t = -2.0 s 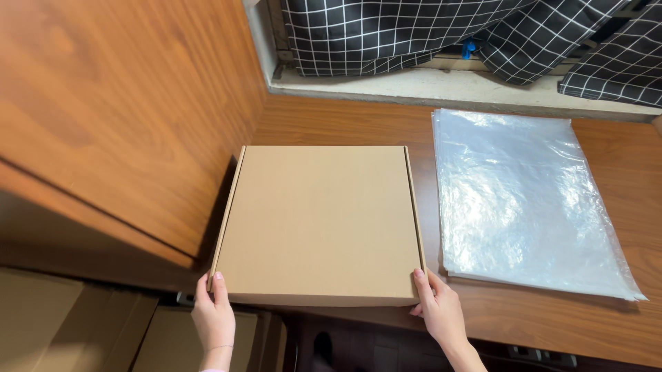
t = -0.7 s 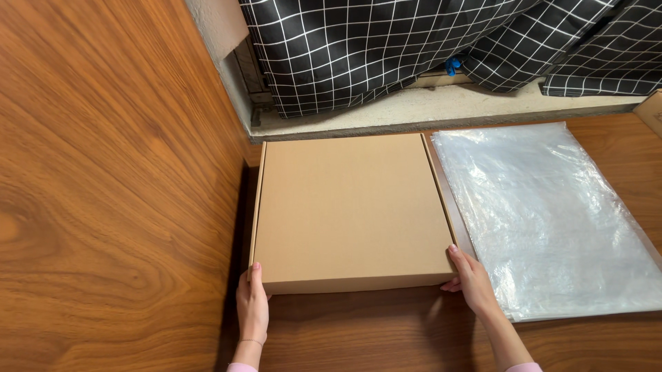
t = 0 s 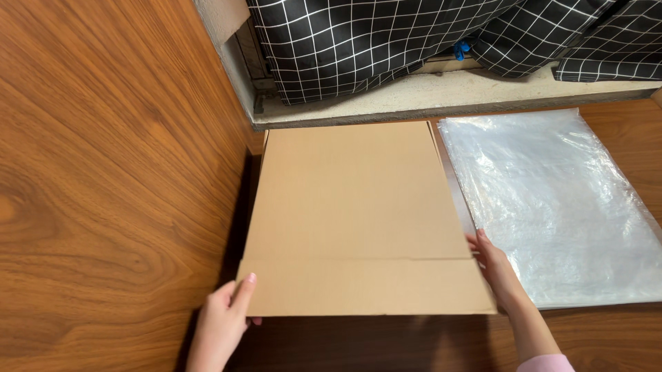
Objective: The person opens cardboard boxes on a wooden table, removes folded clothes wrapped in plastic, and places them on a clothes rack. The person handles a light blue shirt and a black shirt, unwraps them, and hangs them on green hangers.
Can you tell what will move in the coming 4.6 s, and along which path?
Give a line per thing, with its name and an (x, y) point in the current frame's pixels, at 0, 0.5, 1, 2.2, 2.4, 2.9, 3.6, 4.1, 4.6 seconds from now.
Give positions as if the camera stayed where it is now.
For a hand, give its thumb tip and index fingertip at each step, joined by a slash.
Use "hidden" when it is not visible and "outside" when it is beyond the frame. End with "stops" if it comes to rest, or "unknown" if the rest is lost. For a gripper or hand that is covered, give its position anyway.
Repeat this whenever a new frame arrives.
brown cardboard mailer box: (357, 212) (345, 191) (329, 183) stops
clear plastic garment bag: hidden (333, 224) (333, 224) (331, 240) (344, 238) (521, 212) outside outside outside
black shirt: hidden (343, 220) (343, 220) (343, 239) (348, 238) (439, 217) outside (633, 74) (564, 139)
left hand: (253, 278)/(241, 311) (181, 141)/(164, 116) (234, 125)/(211, 104) (305, 240)/(280, 224) (299, 236)/(271, 221) (310, 197)/(283, 207) (524, 126)/(521, 126) (513, 87)/(508, 94) (478, 165)/(450, 163)
right hand: (479, 230)/(453, 235) (458, 262)/(454, 230) (461, 304)/(456, 266) (372, 218)/(401, 217) (379, 225)/(380, 220) (470, 210)/(459, 188) outside (657, 106)/outside (612, 162)/(608, 154)

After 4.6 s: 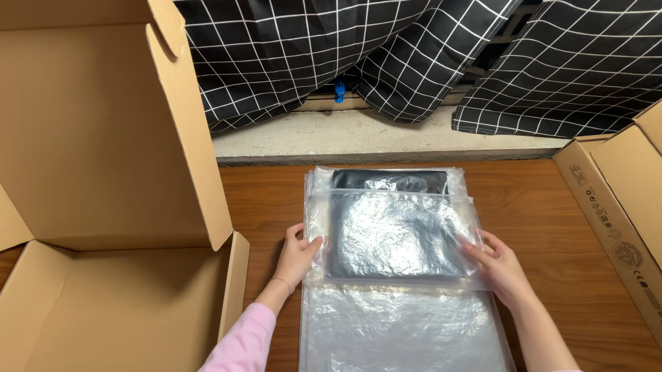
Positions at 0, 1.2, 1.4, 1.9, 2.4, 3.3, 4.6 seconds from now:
clear plastic garment bag: (393, 229) (403, 288) (400, 298) (397, 306) (393, 307) (396, 303) (393, 293)
left hand: (320, 237)/(303, 225) (289, 349)/(290, 331) outside/(295, 358) outside outside outside (387, 292)/(395, 276)
right hand: (466, 247)/(475, 230) outside/(513, 362) outside outside outside outside (369, 312)/(389, 288)

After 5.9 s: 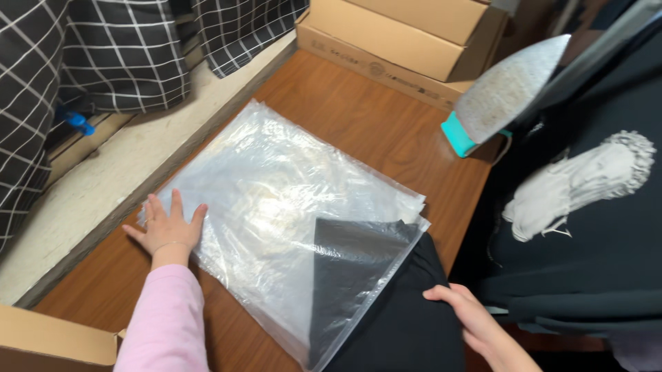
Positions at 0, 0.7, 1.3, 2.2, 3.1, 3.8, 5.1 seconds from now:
clear plastic garment bag: (290, 229) (305, 225) (295, 210) (295, 210) (295, 210) (295, 210) (296, 218)
black shirt: (385, 300) (503, 303) (483, 210) (298, 208) stops
left hand: (204, 203)/(175, 191) (348, 245)/(333, 207) (323, 242)/(306, 209) (241, 231)/(225, 247) (219, 241)/(194, 233) (362, 293)/(346, 305) (404, 206)/(400, 211)
right hand: (426, 293)/(420, 296) (546, 295)/(523, 302) (522, 197)/(503, 208) (309, 144)/(299, 136) (319, 149)/(303, 136) (429, 194)/(413, 193) (409, 193)/(408, 193)

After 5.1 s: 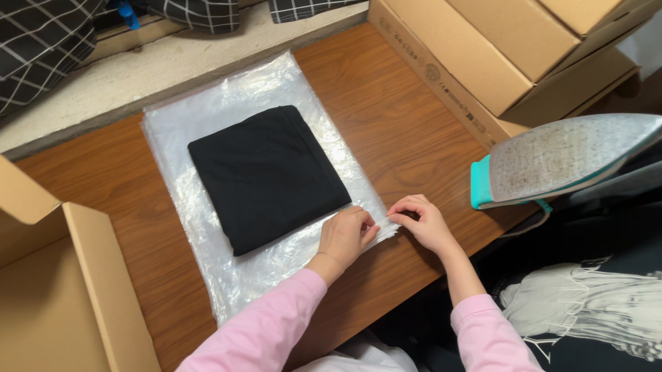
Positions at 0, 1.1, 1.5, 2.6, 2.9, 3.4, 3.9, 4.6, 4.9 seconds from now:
black shirt: (269, 178) (269, 178) (269, 178) (318, 361) outside outside outside outside outside
left hand: (375, 228)/(370, 229) (218, 322)/(209, 331) (225, 243)/(202, 238) (280, 357)/(322, 324) outside outside outside outside outside
right hand: (390, 217)/(390, 216) (388, 222)/(388, 219) (393, 216)/(393, 223) (417, 339)/(382, 306) outside outside outside outside outside

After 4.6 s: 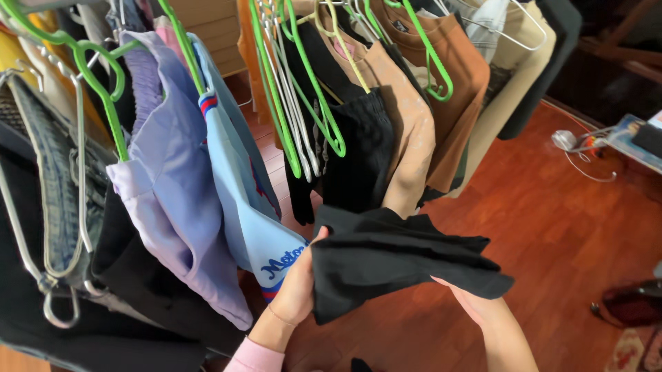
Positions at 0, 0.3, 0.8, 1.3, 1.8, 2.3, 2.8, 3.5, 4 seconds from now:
black shirt: (398, 258) (345, 277) (343, 302) (319, 342) (370, 333) (365, 329) (333, 337) (376, 344) (367, 348)
left hand: (324, 228)/(352, 225) (293, 217)/(323, 216) (305, 295)/(321, 299) (321, 320)/(328, 304) (313, 350)/(317, 297) outside/(354, 364) (345, 299)/(355, 299) (362, 348)/(359, 330) (368, 337)/(360, 324)
right hand: (442, 271)/(436, 244) (420, 289)/(417, 266) (400, 295)/(397, 286) (364, 297)/(358, 277) (441, 291)/(444, 274) (449, 271)/(448, 255) (421, 308)/(451, 267) (413, 301)/(407, 297) (401, 315)/(398, 328)

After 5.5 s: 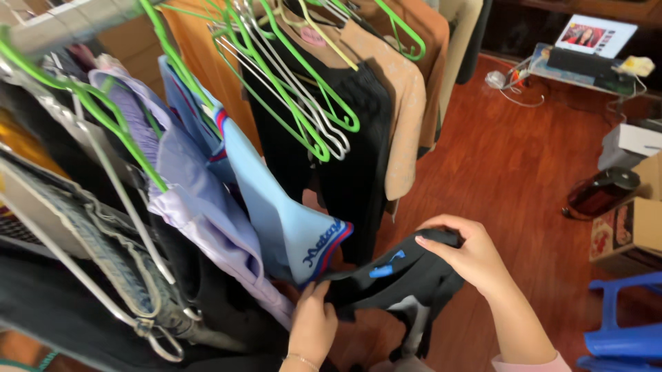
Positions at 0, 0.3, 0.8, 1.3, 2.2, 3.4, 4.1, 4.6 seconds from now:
black shirt: (398, 287) (351, 310) (302, 316) (365, 295) (397, 214) (399, 249) (373, 249) (398, 259)
green plastic hanger: (281, 95) (281, 95) (268, 72) (358, 152) (458, 255) (491, 210) (431, 207) (409, 217)
left hand: (323, 306)/(328, 282) (309, 294)/(317, 279) (286, 299)/(294, 288) (344, 267)/(348, 263) (426, 238)/(427, 233) (408, 215)/(399, 211) (366, 217)/(358, 213) (348, 220)/(345, 215)
right hand: (418, 241)/(417, 235) (350, 160)/(351, 166) (301, 88)/(308, 91) (427, 194)/(447, 205) (496, 322)/(494, 311) (426, 266)/(438, 249) (439, 260)/(442, 243) (502, 257)/(499, 253)

